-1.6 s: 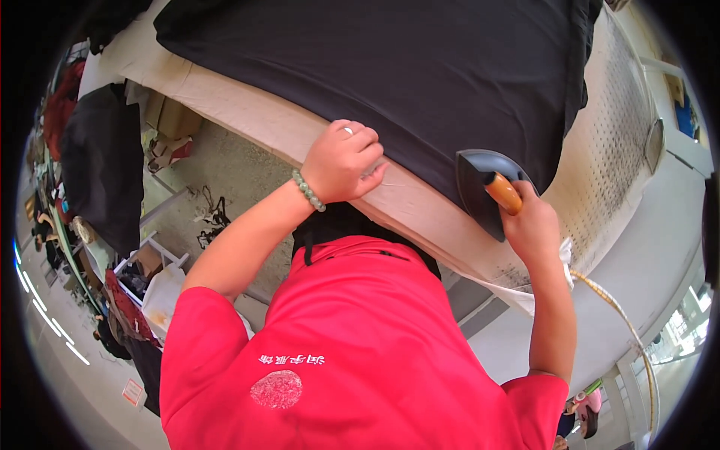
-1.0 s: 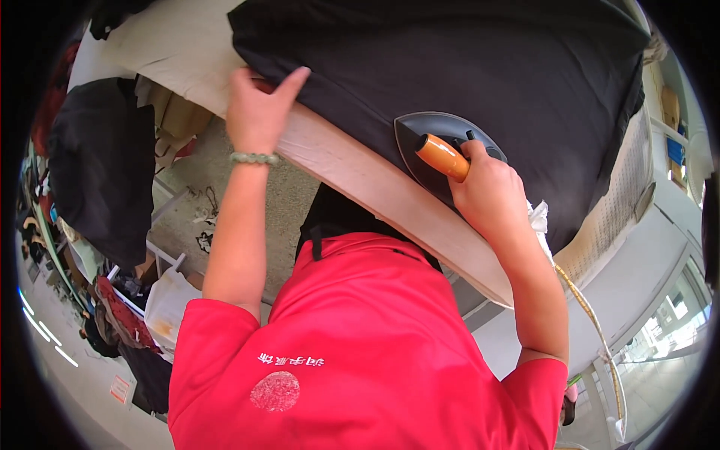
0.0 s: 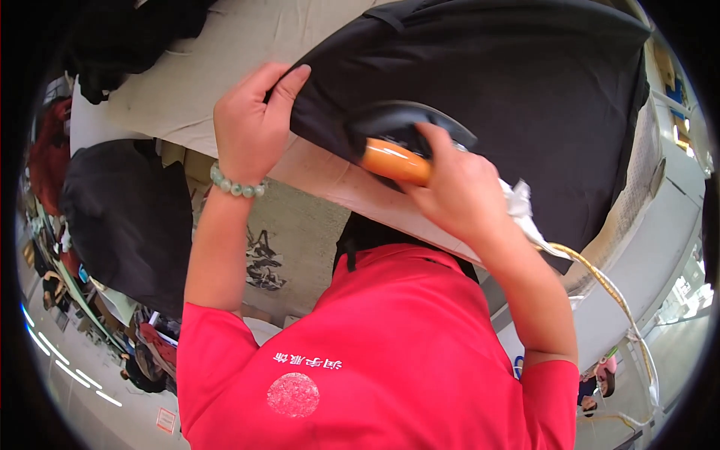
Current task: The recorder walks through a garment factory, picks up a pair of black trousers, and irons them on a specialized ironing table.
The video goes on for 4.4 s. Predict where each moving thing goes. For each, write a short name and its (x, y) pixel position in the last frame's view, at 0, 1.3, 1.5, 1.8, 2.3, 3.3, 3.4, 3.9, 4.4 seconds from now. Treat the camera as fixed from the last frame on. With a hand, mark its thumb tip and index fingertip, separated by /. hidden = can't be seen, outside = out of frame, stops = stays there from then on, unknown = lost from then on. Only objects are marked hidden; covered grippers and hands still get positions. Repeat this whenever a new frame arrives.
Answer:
black garment: (495, 96) (491, 125) (507, 132) (526, 123) (533, 123) (674, 90) (666, 82) (528, 93) (532, 123)
steam iron with wooden handle: (407, 146) (599, 232) (601, 237) stops
left hand: (303, 73)/(292, 80) (336, 106)/(326, 114) (320, 95)/(306, 115) (321, 88)/(309, 103) (282, 142)/(289, 139) unknown
right hand: (412, 178)/(431, 131) (605, 232)/(606, 238) (613, 236)/(618, 242) (560, 245)/(561, 248) (535, 284)/(530, 283) (688, 263)/(684, 255) (668, 241)/(662, 239) (564, 239)/(558, 240) (545, 256)/(539, 263)

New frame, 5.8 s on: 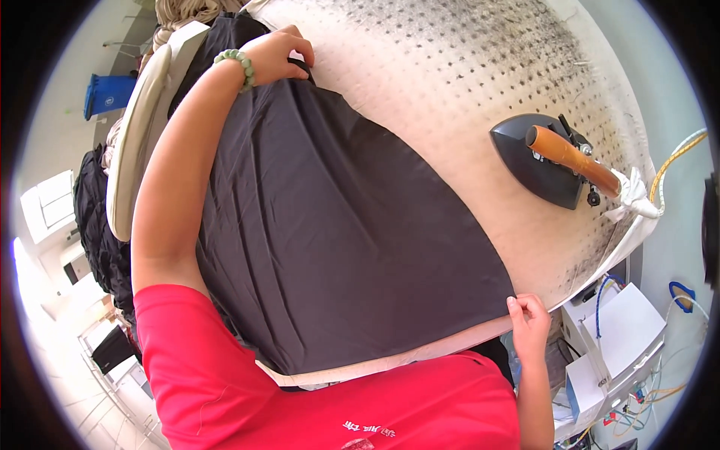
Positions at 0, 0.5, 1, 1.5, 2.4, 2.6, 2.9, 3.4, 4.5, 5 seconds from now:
black garment: (332, 231) (347, 226) (358, 247) (360, 244) (352, 262) (356, 280) (369, 289) (369, 289) (356, 246) (341, 217)
steam iron with wooden handle: (548, 157) (548, 157) (548, 157) (548, 157) (548, 157) (548, 157) (545, 160) (510, 267) (484, 204) (372, 94)
left hand: (307, 69)/(307, 62) (330, 69)/(325, 59) (401, 134)/(386, 127) (401, 146)/(402, 142) (442, 310)/(442, 294) (504, 312)/(500, 281) (520, 323)/(520, 301) (509, 339)/(514, 325) (408, 148)/(386, 122) (308, 54)/(279, 56)
right hand: (511, 302)/(516, 308) (511, 306)/(520, 310) (511, 307)/(515, 312) (514, 308)/(522, 315) (508, 293)/(518, 289) (512, 292)/(518, 285) (555, 155)/(568, 124) (530, 278)/(520, 252) (509, 213)/(513, 198) (379, 69)/(382, 66)

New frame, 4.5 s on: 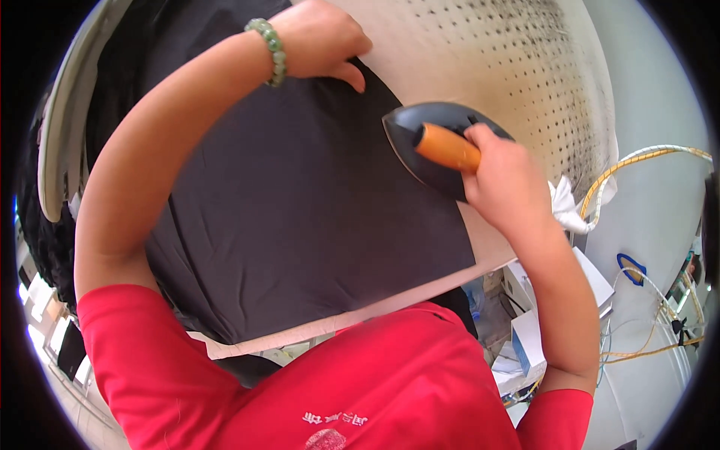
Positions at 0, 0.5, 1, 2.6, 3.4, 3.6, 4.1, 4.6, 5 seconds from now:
black garment: (292, 191) (275, 159) (290, 171) (269, 150) (222, 171) (241, 199) (259, 209) (276, 198) (283, 187)
steam iron with wooden handle: (441, 146) (323, 19) (362, 45) (468, 83) (192, 277) (223, 144) (300, 229) (253, 341) (474, 173)
left hand: (360, 78)/(337, 50) outside outside (221, 309)/(222, 311) (194, 358)/(195, 340) (197, 362)/(196, 339) (193, 363)/(193, 340) (193, 353)/(194, 332) (194, 351)/(199, 329)
right hand: (472, 158)/(477, 142) outside (376, 30)/(383, 16) (465, 73)/(490, 79) (178, 268)/(181, 257) (216, 134)/(229, 133) (303, 228)/(317, 220) (261, 344)/(259, 330) (474, 162)/(494, 178)

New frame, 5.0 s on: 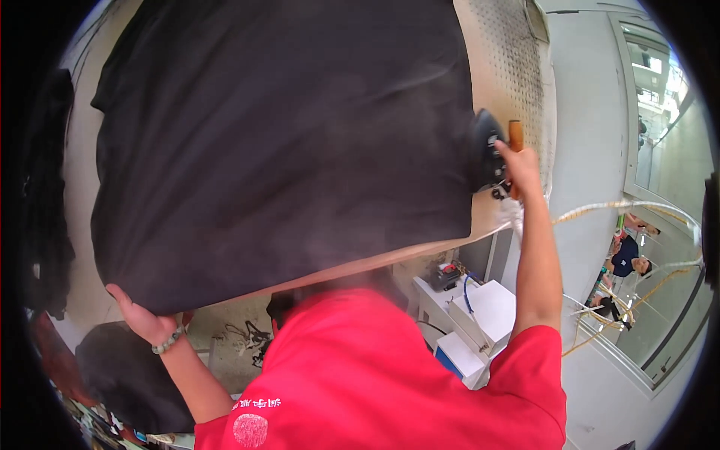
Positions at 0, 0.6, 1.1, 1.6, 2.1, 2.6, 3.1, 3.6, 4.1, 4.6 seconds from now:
black garment: (287, 141) (291, 104) (286, 169) (296, 143) (303, 152) (298, 137) (270, 144) (278, 155) (298, 150) (279, 170)
steam iron with wooden handle: (493, 152) (508, 141) stops
left hand: (107, 287)/(123, 261) (139, 244)/(139, 236) (178, 339)/(173, 335) (142, 266)/(139, 253) (96, 185)/(83, 165) outside (125, 263)/(138, 266) (103, 264)/(96, 259) (113, 266)/(113, 259) (85, 269)/(78, 271)
right hand: (496, 144)/(501, 159) (449, 182)/(460, 191) (454, 279)/(454, 282) (465, 183)/(469, 174) (438, 53)/(436, 53) (424, 28)/(423, 30) (417, 4)/(409, 12) outside outside/(419, 10) outside

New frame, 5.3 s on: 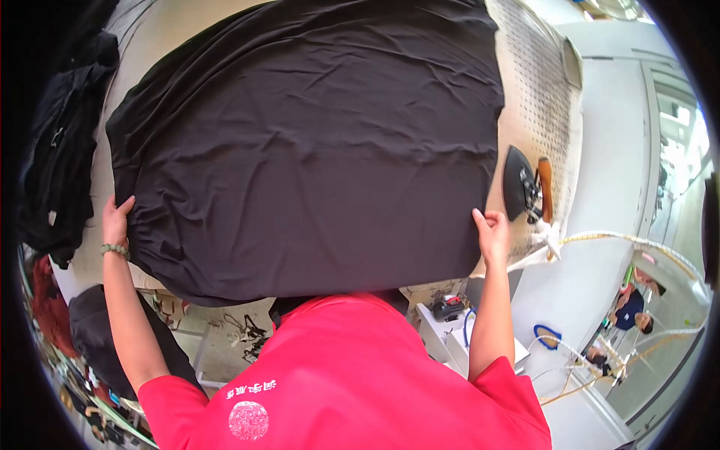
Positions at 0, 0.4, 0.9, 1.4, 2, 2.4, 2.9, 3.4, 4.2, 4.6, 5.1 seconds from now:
black garment: (315, 152) (313, 149) (323, 181) (348, 164) (375, 158) (348, 195) (348, 195) (348, 195) (348, 195) (348, 195) (326, 177)
steam iron with wooden handle: (524, 186) (524, 186) (524, 186) (524, 186) (524, 186) (516, 182) (481, 121) (485, 170) (504, 161) (482, 193) (501, 212)
left hand: (132, 198)/(130, 188) (127, 187)/(127, 187) (129, 242)/(123, 242) (304, 228)/(316, 204) (465, 62)/(468, 34) (476, 239)/(486, 223) (473, 247)/(471, 242) (473, 258)/(471, 255) (485, 261)/(489, 224) (469, 275)/(479, 252) (143, 234)/(129, 240)
right hand: (473, 210)/(486, 215) (477, 212)/(479, 218) (488, 249)/(489, 257) (479, 240)/(482, 245) (470, 239)/(476, 242) (523, 189)/(528, 177) (489, 110)/(490, 103) (500, 160)/(497, 149) (516, 172)/(526, 150) (494, 191)/(499, 174) (518, 202)/(518, 212)

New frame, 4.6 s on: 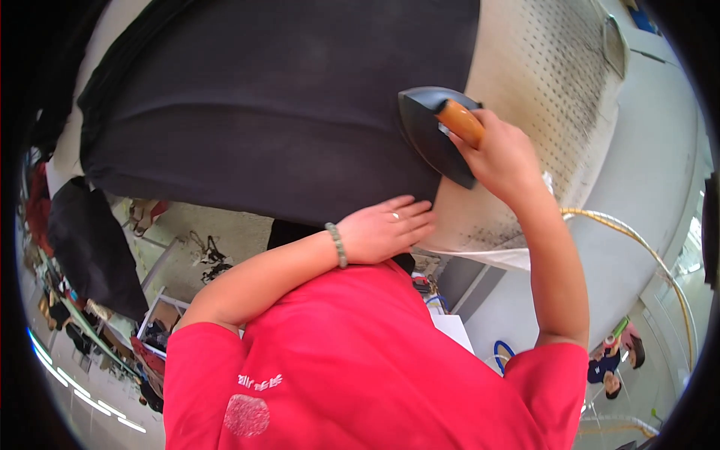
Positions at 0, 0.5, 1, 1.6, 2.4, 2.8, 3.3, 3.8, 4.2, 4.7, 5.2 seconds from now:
black garment: (281, 107) (292, 97) (265, 91) (191, 92) (246, 90) (267, 91) (257, 75) (265, 128) (285, 105) (297, 100) (273, 89)
steam iron with wooden handle: (443, 132) (469, 166) (128, 124) (383, 40) (376, 20) (378, 63) (526, 112) stops
left hand: (406, 244)/(426, 217) (105, 125)/(98, 131) (74, 115)/(86, 107) unknown
right hand: (463, 133)/(478, 116) (498, 162)/(497, 178) (113, 147)/(138, 134) (416, 5)/(417, 44) (380, 19)/(394, 46) (400, 68)/(420, 78) (464, 134)/(484, 142) (410, 265)/(413, 272) (508, 52)/(512, 50) outside outside/(508, 1)

